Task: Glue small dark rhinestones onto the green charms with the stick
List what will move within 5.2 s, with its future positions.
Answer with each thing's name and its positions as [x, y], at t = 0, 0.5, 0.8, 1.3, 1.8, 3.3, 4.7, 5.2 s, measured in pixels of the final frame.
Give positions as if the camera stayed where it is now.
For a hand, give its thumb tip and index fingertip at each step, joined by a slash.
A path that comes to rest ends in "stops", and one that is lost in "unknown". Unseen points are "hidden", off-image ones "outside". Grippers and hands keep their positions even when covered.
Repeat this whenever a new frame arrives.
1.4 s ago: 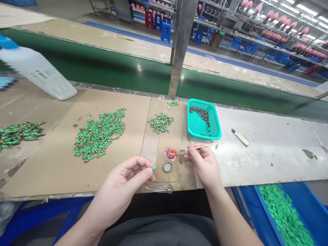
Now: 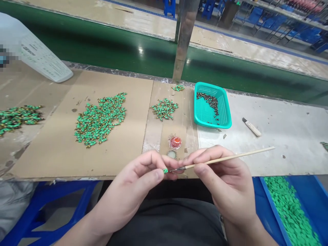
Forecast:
thin wooden brush stick: [224, 159] [224, 160] [223, 160] [223, 160] [226, 160] [228, 164] [255, 119] [206, 97]
small green charm: [166, 171] [166, 173] [166, 173] [166, 173] [168, 178] [167, 179] [149, 159] [148, 160]
left hand: [170, 167]/[164, 177] [167, 171]/[164, 178] [169, 171]/[164, 179] [168, 169]/[166, 178] [172, 173]/[167, 183] [174, 175]/[167, 185] [150, 152]/[144, 165] unknown
right hand: [192, 164]/[197, 165] [189, 166]/[193, 167] [188, 167]/[192, 167] [188, 168]/[191, 167] [184, 172]/[190, 173] [184, 174]/[190, 175] [235, 93]/[220, 102] [196, 101]/[198, 96]

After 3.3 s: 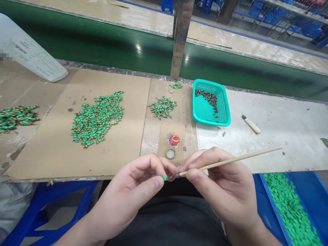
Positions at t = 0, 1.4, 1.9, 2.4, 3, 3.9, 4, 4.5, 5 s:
thin wooden brush stick: [227, 162] [255, 115] [205, 94] [205, 94] [223, 181] [218, 195] [216, 192] [227, 187] [227, 200]
small green charm: [165, 178] [147, 158] [146, 159] [145, 160] [168, 174] [172, 177] [171, 177] [172, 174] [175, 183]
small dark rhinestone: hidden hidden hidden hidden [181, 169] [179, 172] [179, 172] [177, 174] [181, 184]
left hand: [171, 174]/[164, 184] [147, 151]/[142, 164] unknown
right hand: [182, 173]/[187, 175] [234, 90]/[219, 100] [195, 98]/[197, 93] [198, 96]/[199, 96] [177, 173]/[182, 173] [176, 179]/[172, 191] [175, 179]/[170, 192] [179, 174]/[181, 177] [176, 187]/[178, 194]

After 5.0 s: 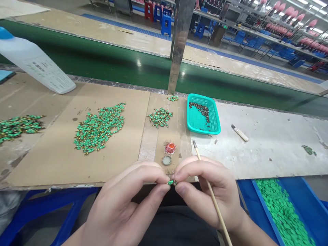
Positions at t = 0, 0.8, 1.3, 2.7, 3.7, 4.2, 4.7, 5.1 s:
thin wooden brush stick: [212, 193] [208, 191] [207, 192] [200, 197] [213, 179] [219, 182] [226, 185] [214, 179]
left hand: [162, 184]/[168, 190] [156, 179]/[168, 188] [165, 176]/[163, 190] [171, 182]/[157, 193] [165, 124]/[162, 119] [92, 108]/[88, 104] [85, 103]/[80, 98] [125, 141]/[119, 141]
right hand: [171, 186]/[173, 189] [171, 182]/[173, 185] [169, 180]/[174, 184] [166, 183]/[168, 192] [189, 160]/[189, 169] unknown

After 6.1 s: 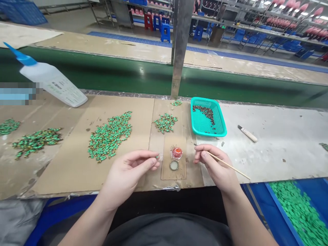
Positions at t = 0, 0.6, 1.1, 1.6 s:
thin wooden brush stick: [222, 162] [208, 147] [205, 146] [202, 145]
left hand: [163, 161]/[156, 155] [163, 161]/[153, 157] [159, 168]/[163, 163] [165, 158]/[154, 159]

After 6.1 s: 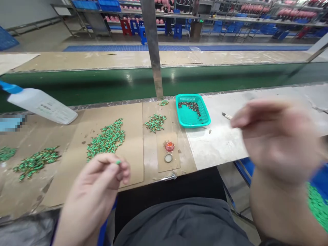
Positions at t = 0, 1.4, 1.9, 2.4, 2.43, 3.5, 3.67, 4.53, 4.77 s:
thin wooden brush stick: hidden [190, 134] [189, 140] [186, 143] [186, 143] [192, 146] [192, 146] [210, 129] [217, 116]
small green charm: [118, 163] [156, 157] [158, 161] [159, 162] [159, 162] [160, 169] [160, 169] [156, 164] [146, 157]
left hand: [124, 158]/[117, 163] [158, 157]/[155, 162] [161, 158]/[156, 169] [162, 159]/[158, 169] [163, 159]/[159, 169] [161, 166]/[157, 175] [161, 166]/[158, 174] [155, 163]/[154, 169] [146, 155]/[144, 165]
right hand: [267, 116]/[239, 113] [179, 136]/[184, 139] [179, 142]/[183, 146] [171, 147]/[176, 152] [171, 147]/[176, 152] [173, 158]/[178, 157] [173, 156]/[178, 157] [196, 130]/[194, 137] [202, 105]/[192, 110]

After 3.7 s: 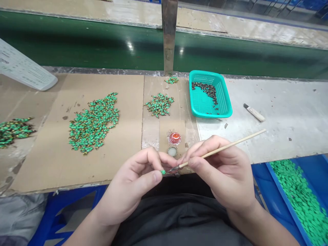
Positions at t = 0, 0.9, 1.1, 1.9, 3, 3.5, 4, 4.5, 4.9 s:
thin wooden brush stick: [218, 150] [256, 130] [248, 107] hidden [215, 175] [209, 175] [203, 174] [199, 173] [214, 178]
small green charm: [163, 172] [158, 162] [144, 149] [146, 150] [169, 167] [171, 170] [170, 166] [170, 163] [173, 165]
small dark rhinestone: hidden hidden hidden hidden [180, 167] [175, 171] [176, 168] [176, 166] [177, 165]
left hand: [165, 169]/[158, 176] [156, 162]/[154, 168] [144, 148]/[141, 158] [148, 147]/[143, 157] [171, 167]/[166, 175] [174, 170]/[168, 179] [176, 165]/[168, 178] [176, 165]/[167, 176] [174, 167]/[170, 177]
right hand: [185, 159]/[193, 162] [229, 127]/[221, 136] [231, 87]/[212, 94] unknown

